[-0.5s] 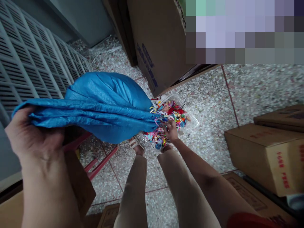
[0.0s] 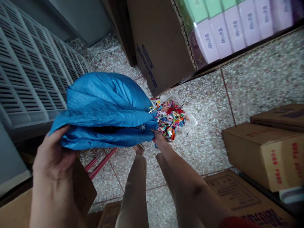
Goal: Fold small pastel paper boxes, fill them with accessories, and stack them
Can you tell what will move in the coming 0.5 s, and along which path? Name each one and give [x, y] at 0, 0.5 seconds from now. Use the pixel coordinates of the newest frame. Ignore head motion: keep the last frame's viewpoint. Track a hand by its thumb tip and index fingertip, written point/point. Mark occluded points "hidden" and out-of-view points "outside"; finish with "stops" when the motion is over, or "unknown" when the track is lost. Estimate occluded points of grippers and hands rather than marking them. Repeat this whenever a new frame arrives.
right hand: [147, 124]/[147, 125] [140, 138]/[139, 136]

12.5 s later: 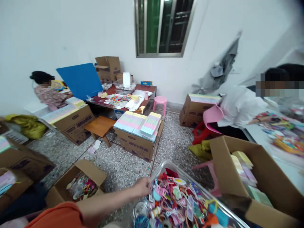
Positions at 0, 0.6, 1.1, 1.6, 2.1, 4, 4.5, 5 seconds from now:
clear plastic bin of colorful accessories: [183, 206] [132, 139] [104, 123] [82, 121] [78, 116] [104, 95] [105, 92] [107, 90]
left hand: [158, 196]/[154, 193] [108, 135]/[109, 136] [82, 129]/[80, 133] [63, 127]/[59, 131] [56, 121]/[53, 124] [93, 92]/[93, 94] [102, 87]/[102, 87] [106, 84]/[106, 84]

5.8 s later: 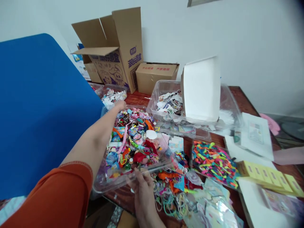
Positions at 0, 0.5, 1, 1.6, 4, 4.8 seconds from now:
clear plastic bin of colorful accessories: [133, 144] [134, 141] [134, 142] [128, 141] [130, 113] [133, 112]
right hand: [136, 170]/[141, 172] [131, 164]/[134, 167] [131, 163]/[135, 167] [133, 175]/[136, 180] [145, 125]/[146, 124] unknown

